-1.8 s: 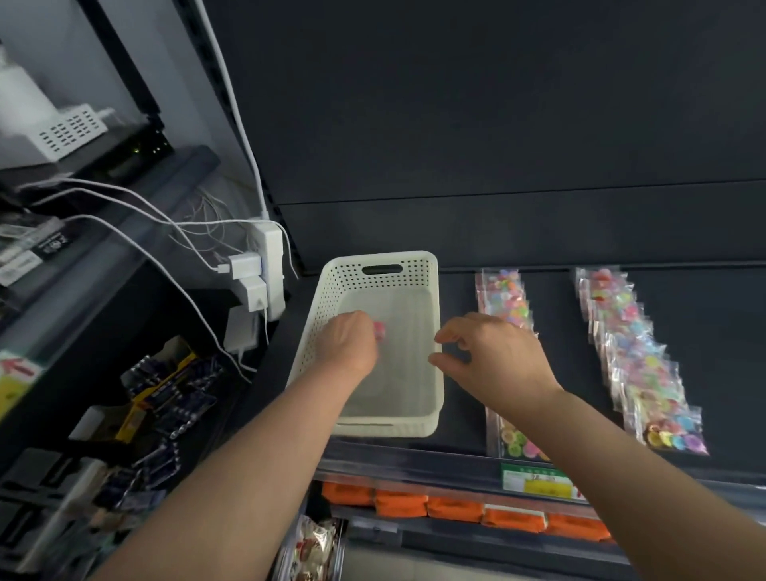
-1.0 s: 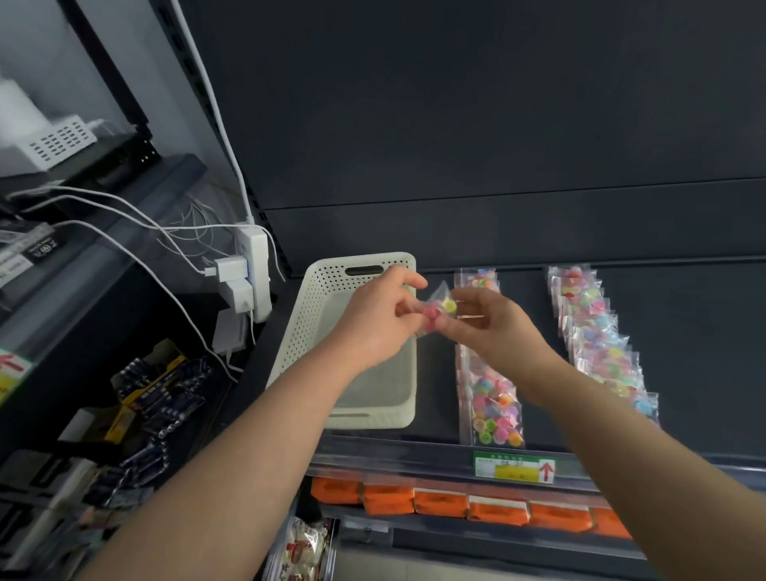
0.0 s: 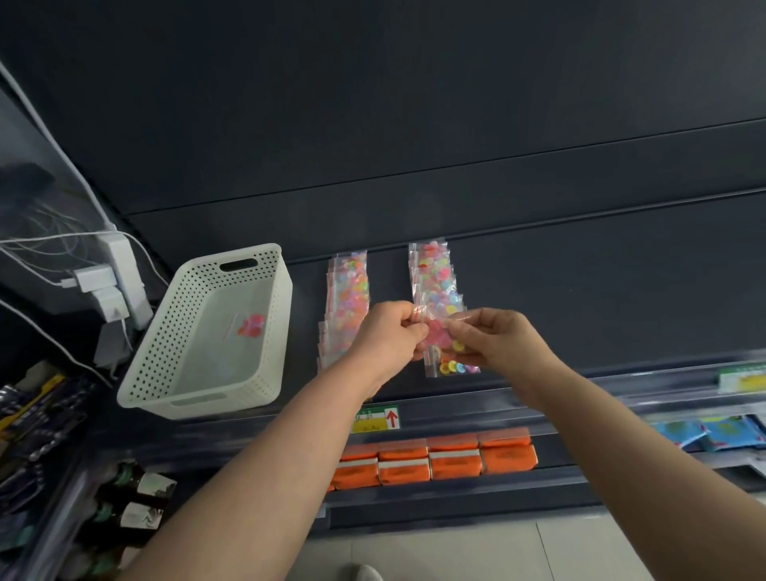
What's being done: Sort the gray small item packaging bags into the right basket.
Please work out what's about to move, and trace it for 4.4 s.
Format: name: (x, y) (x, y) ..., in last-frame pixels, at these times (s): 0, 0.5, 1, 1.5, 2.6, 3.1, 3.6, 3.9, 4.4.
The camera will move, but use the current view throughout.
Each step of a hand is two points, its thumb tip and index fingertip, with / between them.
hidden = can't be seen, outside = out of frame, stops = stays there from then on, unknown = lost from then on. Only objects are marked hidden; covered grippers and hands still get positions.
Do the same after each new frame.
small bag of pink and yellow buttons: (439, 329) (458, 364) (450, 357) (471, 356) (471, 356) hidden hidden hidden hidden
small bag of pink buttons: (248, 325) (248, 325) (248, 325) hidden (255, 287) (352, 317) (446, 359) (459, 364) (454, 364)
left hand: (421, 326)/(429, 329) (441, 358)/(437, 367) (435, 352)/(410, 338) (273, 308)/(269, 310) (258, 281)/(244, 270) (351, 315)/(350, 309) (444, 351)/(428, 358) (449, 360)/(436, 359) (433, 348)/(411, 336)
right hand: (447, 323)/(446, 330) (464, 363)/(473, 339) (461, 350)/(480, 318) (339, 320)/(334, 315) (278, 306)/(286, 292) (358, 299)/(358, 303) (458, 349)/(463, 349) (466, 356)/(482, 343) (464, 337)/(474, 319)

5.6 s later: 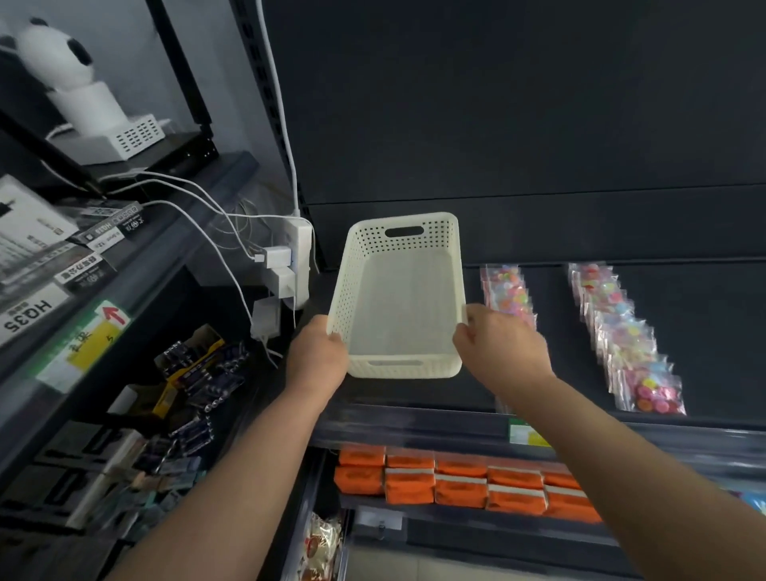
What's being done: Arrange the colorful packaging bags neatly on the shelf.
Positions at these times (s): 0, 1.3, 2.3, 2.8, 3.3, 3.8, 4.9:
white perforated basket: (400, 297) outside outside outside outside outside outside
left hand: (329, 331)/(337, 326) outside outside outside outside outside outside
right hand: (470, 322)/(473, 334) outside unknown

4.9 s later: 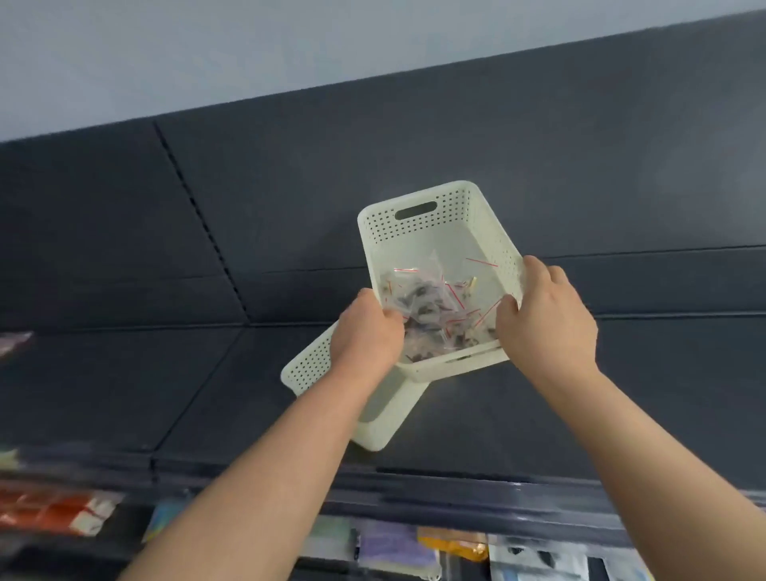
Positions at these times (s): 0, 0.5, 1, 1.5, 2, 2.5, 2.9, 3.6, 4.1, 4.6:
white perforated basket with gray bags: (440, 280) (195, 361) (120, 391) (156, 375) (173, 376) stops
small clear bag of gray items: hidden hidden hidden hidden hidden (79, 328) (18, 362) (41, 369) (86, 349) (94, 337)
left hand: (384, 307)/(385, 308) (108, 404)/(120, 400) (20, 406)/(31, 409) (67, 375)/(82, 373) (95, 361)/(131, 356) (60, 320)/(65, 321) outside/(2, 355) (23, 369)/(31, 371) (69, 345)/(71, 345) (79, 356)/(97, 335)
right hand: (519, 295)/(527, 264) (235, 349)/(243, 327) (126, 391)/(148, 375) (151, 365)/(173, 348) (136, 352)/(146, 328) (86, 335)/(104, 323) (22, 357)/(12, 363) (37, 366)/(46, 357) (86, 345)/(104, 334) (87, 355)/(105, 343)

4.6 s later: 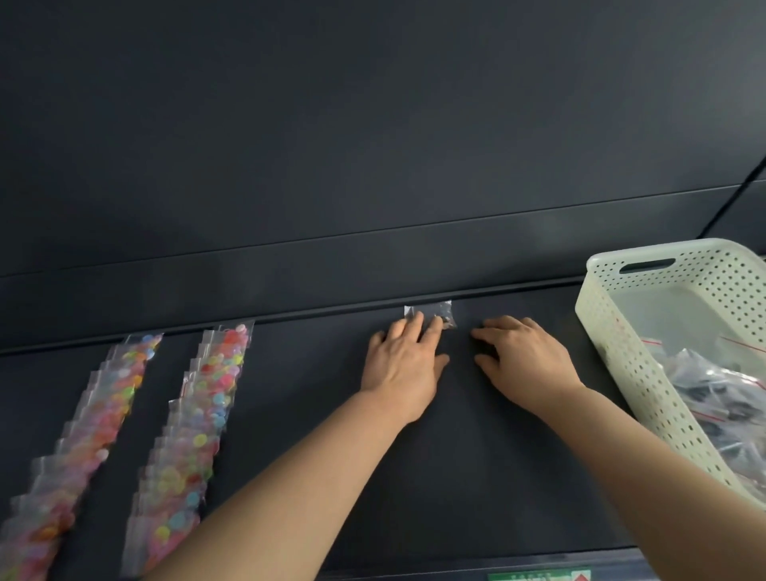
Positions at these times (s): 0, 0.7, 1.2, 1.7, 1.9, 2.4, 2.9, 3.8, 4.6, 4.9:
small clear bag of gray items: hidden hidden hidden (659, 325) (573, 349) (471, 359) (460, 362) (435, 321) stops
left hand: (445, 349)/(436, 309) (537, 312)/(543, 301) (683, 363)/(749, 364) (649, 299)/(661, 298) (570, 329)/(562, 284) (451, 354)/(451, 359) (436, 365)/(434, 358) (428, 337)/(416, 339) (600, 333)/(600, 324) (739, 364)/(738, 352)
right hand: (474, 347)/(468, 321) (627, 316)/(597, 301) outside/(760, 334) (754, 289)/(722, 265) (583, 350)/(576, 296) (487, 365)/(487, 373) (484, 369)/(481, 369) (457, 320)/(470, 314) (674, 330)/(656, 328) outside

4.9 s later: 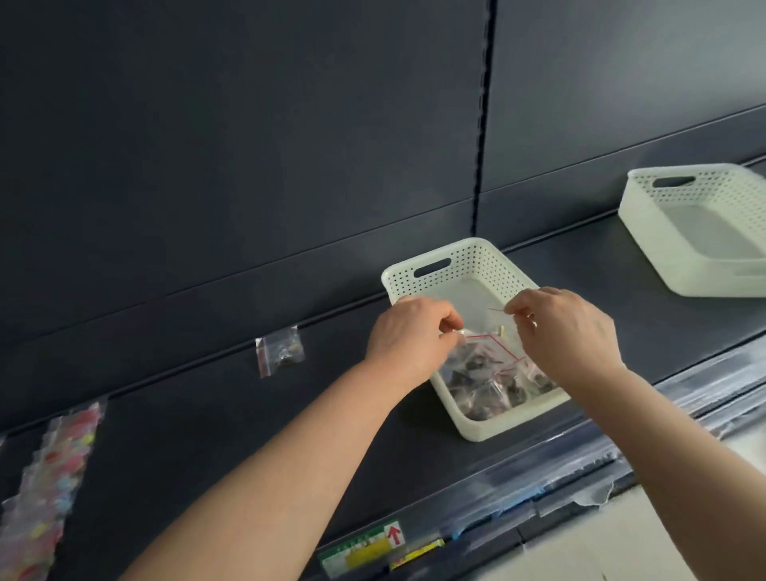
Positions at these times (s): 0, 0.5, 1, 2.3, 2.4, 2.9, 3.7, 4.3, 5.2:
small clear bag of gray items: hidden hidden (379, 307) (287, 386) (283, 371) stops
left hand: (459, 327)/(462, 318) (485, 352)/(496, 348) (365, 310)/(366, 308) (266, 387)/(259, 386) (264, 372)/(253, 370) (267, 362)/(242, 362) (430, 326)/(437, 321) (485, 329)/(481, 327) (289, 334)/(298, 341)
right hand: (523, 305)/(506, 304) (543, 312)/(514, 303) (396, 305)/(391, 293) (293, 384)/(304, 365) (294, 371)/(303, 349) (294, 357)/(307, 331) (499, 309)/(486, 304) (538, 323)/(511, 308) (343, 342)/(332, 344)

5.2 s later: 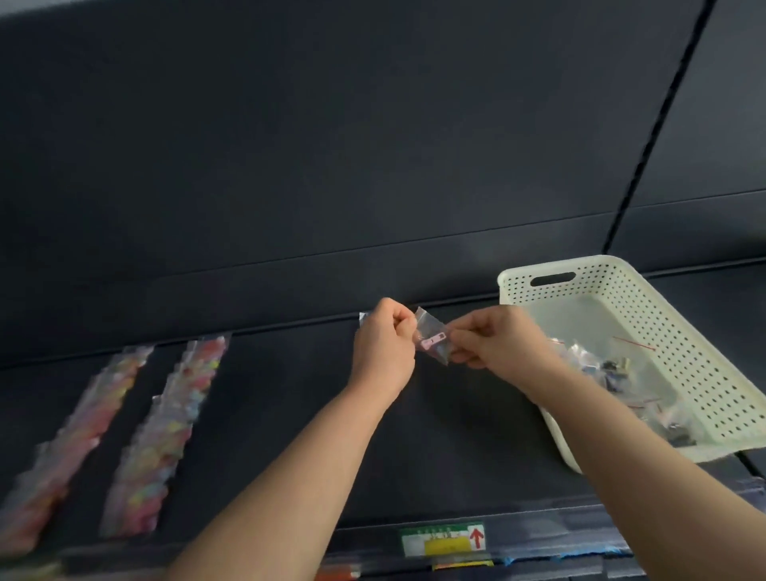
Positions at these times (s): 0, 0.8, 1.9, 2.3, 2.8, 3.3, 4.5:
small clear bag with a pink item: (432, 337) (385, 363) stops
small clear bag of gray items: hidden hidden hidden hidden (591, 360) (471, 316) (383, 373)
left hand: (403, 315)/(411, 323) (352, 360)/(359, 361) (477, 329)/(480, 324) (581, 356)/(604, 353) (589, 332)/(596, 340) (453, 313)/(456, 321) (360, 367)/(353, 358)
right hand: (454, 334)/(443, 334) (389, 364)/(408, 339) (541, 326)/(524, 320) (678, 357)/(630, 338) (628, 329)/(615, 329) (486, 325)/(482, 325) (412, 363)/(412, 358)

